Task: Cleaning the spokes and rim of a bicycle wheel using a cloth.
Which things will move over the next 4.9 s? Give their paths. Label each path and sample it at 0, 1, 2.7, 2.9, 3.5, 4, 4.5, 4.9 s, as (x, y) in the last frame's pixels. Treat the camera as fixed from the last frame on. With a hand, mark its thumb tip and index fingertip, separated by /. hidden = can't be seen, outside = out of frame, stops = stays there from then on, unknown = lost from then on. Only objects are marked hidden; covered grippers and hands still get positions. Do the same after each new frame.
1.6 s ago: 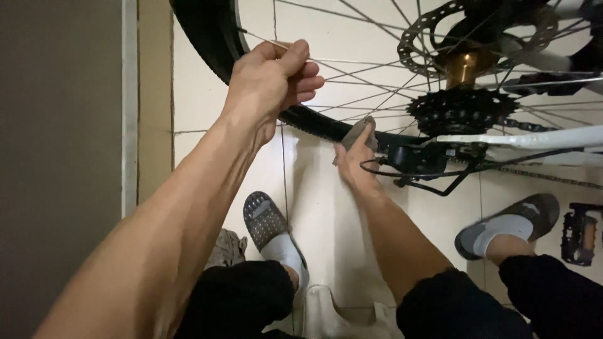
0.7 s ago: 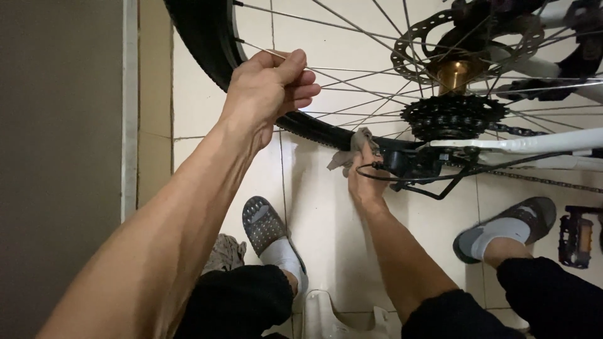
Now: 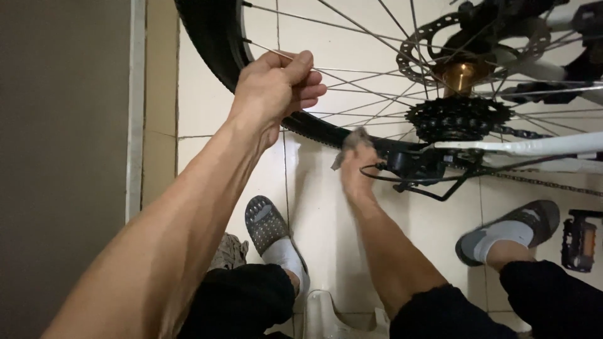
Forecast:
grey-brown cleaning cloth: (353, 143) (332, 137) (361, 156) (368, 155) (376, 153) (382, 150) stops
left hand: (305, 55)/(309, 66) (305, 59)/(308, 70) (312, 58)/(312, 68) (313, 57)/(316, 66) (315, 58)/(316, 69) (317, 58)/(317, 68) (318, 60)/(318, 70) (320, 62)/(320, 73)
right hand: (354, 154)/(351, 145) (332, 145)/(332, 136) (375, 168)/(380, 159) (377, 170)/(380, 161) (384, 161)/(386, 145) (389, 142)/(382, 144) (387, 160)/(383, 161) (382, 184)/(381, 185)

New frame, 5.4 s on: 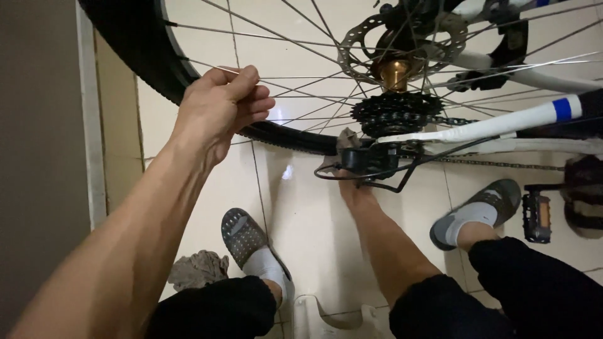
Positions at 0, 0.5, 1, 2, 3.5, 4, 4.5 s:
grey-brown cleaning cloth: (344, 146) (341, 159) (357, 141) (350, 174) (337, 146) (301, 152) (330, 163)
right hand: (352, 181)/(355, 182) (351, 181)/(356, 182) (347, 184)/(354, 185) (341, 170)/(357, 172) (351, 163)/(346, 153) (304, 161)/(306, 156) (344, 167)/(340, 172)

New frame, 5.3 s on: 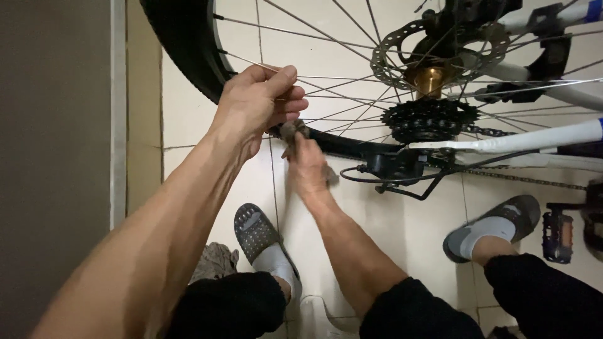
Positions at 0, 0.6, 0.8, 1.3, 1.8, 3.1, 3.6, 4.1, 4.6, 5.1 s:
grey-brown cleaning cloth: (295, 136) (354, 168) (368, 185) (334, 158) (412, 232) outside outside outside outside outside
left hand: (292, 65)/(286, 77) (292, 65)/(287, 77) (294, 64)/(289, 75) (303, 63)/(293, 76) (304, 64)/(291, 73) (300, 62)/(292, 78) (282, 67)/(276, 76) (276, 76)/(270, 72) (261, 96)/(269, 86) (257, 100)/(273, 89)
right hand: (294, 154)/(298, 135) (377, 167)/(379, 163) (382, 172)/(387, 175) (337, 168)/(335, 172) (436, 241)/(436, 234) unknown

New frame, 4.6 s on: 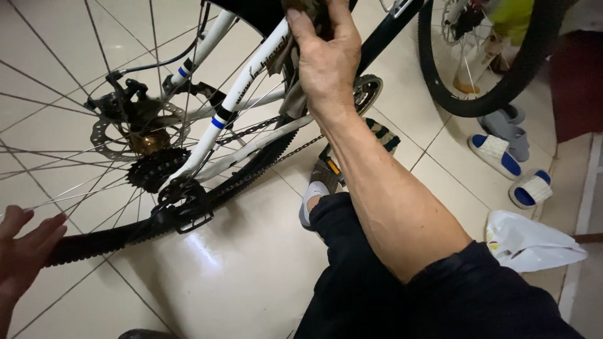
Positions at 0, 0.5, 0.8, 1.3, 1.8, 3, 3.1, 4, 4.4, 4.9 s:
grey-brown cleaning cloth: (293, 55) (298, 47) (293, 45) (288, 53) (288, 49) (268, 47) (268, 50) (230, 93) (200, 130) (234, 20)
left hand: (57, 233)/(59, 221) (61, 238)/(66, 220) (59, 237)/(64, 222) (15, 205)/(37, 216) (26, 200)/(50, 210) (15, 202)/(44, 210) (16, 202)/(44, 211) (19, 197)/(43, 210) (20, 193)/(34, 210) (14, 201)/(42, 211)
right hand: (294, 19)/outside (295, 19)/outside (294, 19)/outside (287, 16)/outside (289, 15)/outside (263, 28)/(262, 2) (262, 29)/(261, 5) (231, 99)/(221, 71) (196, 151)/(189, 124) (250, 43)/(230, 25)

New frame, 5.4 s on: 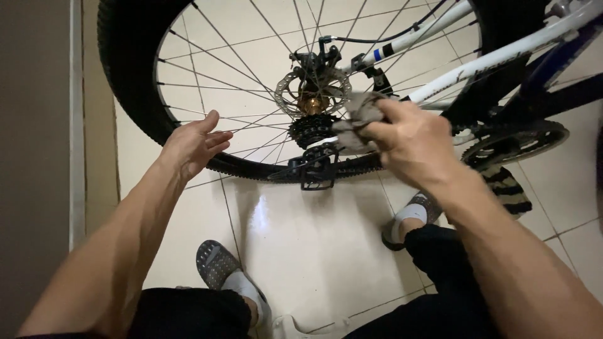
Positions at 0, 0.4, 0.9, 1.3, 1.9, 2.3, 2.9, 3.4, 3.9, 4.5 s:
grey-brown cleaning cloth: (360, 122) (424, 86) (393, 102) (412, 95) (349, 121) (378, 108) (382, 105) (384, 103) (402, 93) (376, 115)
right hand: (379, 127)/(359, 124) (441, 96)/(423, 90) (405, 115)/(392, 119) (428, 115)/(418, 109) (369, 143)/(356, 142) (398, 129)/(384, 123) (401, 119)/(380, 118) (399, 114)/(380, 113) (423, 106)/(400, 103) (397, 126)/(373, 123)

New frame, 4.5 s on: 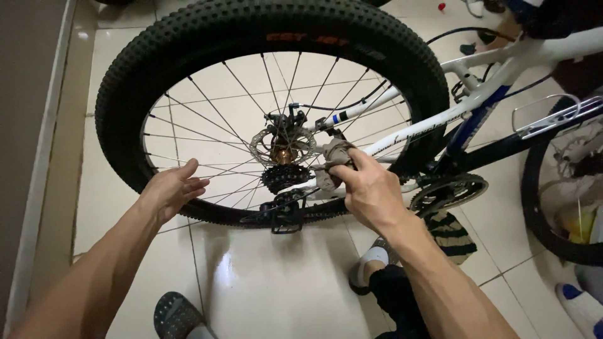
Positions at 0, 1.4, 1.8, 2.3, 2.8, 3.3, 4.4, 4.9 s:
grey-brown cleaning cloth: (334, 167) (328, 168) (337, 158) (322, 173) (317, 176) stops
right hand: (350, 175)/(331, 173) (343, 175)/(327, 175) (353, 172)/(337, 167) (335, 184)/(319, 181) (323, 190)/(314, 189) stops

